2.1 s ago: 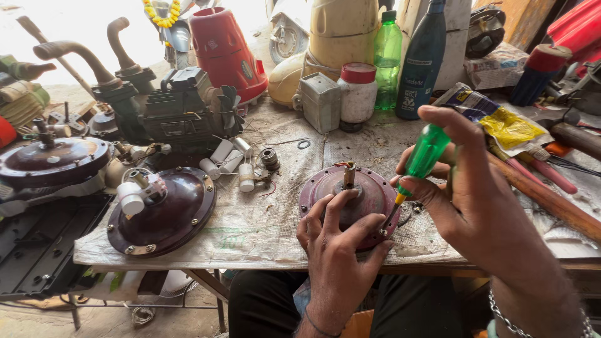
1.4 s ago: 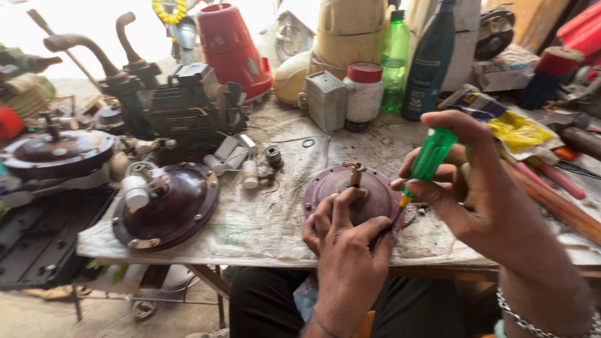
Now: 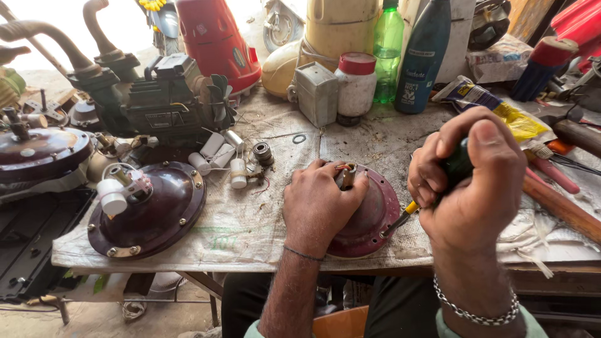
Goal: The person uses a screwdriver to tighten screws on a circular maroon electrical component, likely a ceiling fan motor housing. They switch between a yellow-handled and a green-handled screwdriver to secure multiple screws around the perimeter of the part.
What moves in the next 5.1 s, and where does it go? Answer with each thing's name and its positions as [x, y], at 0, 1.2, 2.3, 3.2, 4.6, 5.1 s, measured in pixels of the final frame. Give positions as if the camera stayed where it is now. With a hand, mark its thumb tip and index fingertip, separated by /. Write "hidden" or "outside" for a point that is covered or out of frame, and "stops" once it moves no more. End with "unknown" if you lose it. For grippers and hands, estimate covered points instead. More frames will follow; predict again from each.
green-handled screwdriver: [434, 191] [431, 193] [417, 201] [419, 184] [400, 181] [414, 194]
dusty maroon fan motor housing: [352, 209] [348, 206] [350, 211] [346, 197] [349, 202] [349, 207]
left hand: [363, 179]/[344, 170] [367, 194]/[338, 163] [361, 182]/[335, 170] [392, 234]/[376, 221] [372, 182]/[337, 145] [366, 174]/[346, 163]
right hand: [492, 128]/[450, 157] [475, 117]/[476, 157] [445, 143]/[431, 185] [410, 195]/[441, 121] [436, 106]/[408, 139] [469, 132]/[434, 175]

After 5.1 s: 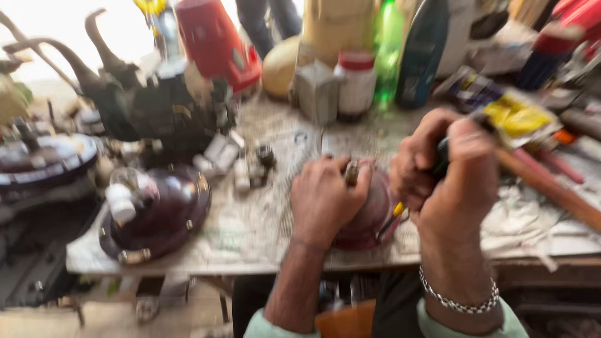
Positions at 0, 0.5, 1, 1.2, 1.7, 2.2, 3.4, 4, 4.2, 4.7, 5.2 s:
green-handled screwdriver: [415, 192] [502, 160] [461, 193] stops
stained beige patterned cloth: hidden hidden hidden hidden hidden [566, 244] [406, 224] [409, 228] [407, 225] [414, 217] [404, 221]
left hand: [369, 171]/[349, 160] [355, 170]/[354, 160] [346, 175]/[350, 157] [355, 170]/[342, 161] [347, 161]/[347, 157] [352, 160]/[348, 152] [298, 174]/[323, 154] [299, 160]/[326, 144] [323, 156]/[327, 144] [353, 166]/[328, 154] [336, 167]/[334, 151]
right hand: [469, 127]/[435, 171] [493, 146]/[515, 122] [475, 180]/[487, 163] [532, 225]/[546, 211] [530, 335]/[534, 326] [518, 194]/[523, 159] [353, 154]/[351, 133] [359, 148]/[369, 131] [364, 146]/[369, 130] [387, 144]/[370, 143] [340, 146]/[339, 141]

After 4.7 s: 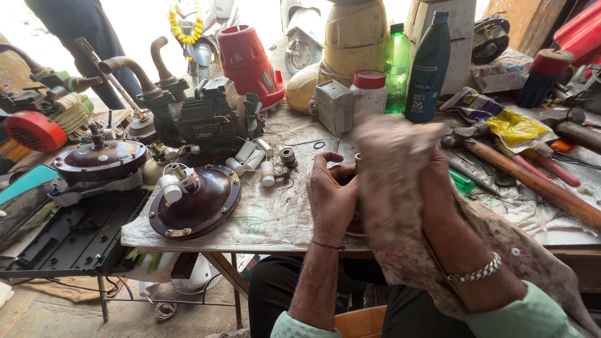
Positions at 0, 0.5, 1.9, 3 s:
stained beige patterned cloth: [423, 221] [413, 222] [429, 247] [532, 319]
left hand: [365, 171]/[342, 160] [349, 173]/[348, 159] [399, 175]/[398, 156] [361, 147]/[357, 136]
right hand: [396, 153]/[381, 152] [353, 153]/[353, 149] [369, 153]/[361, 146] [527, 307]/[532, 304]

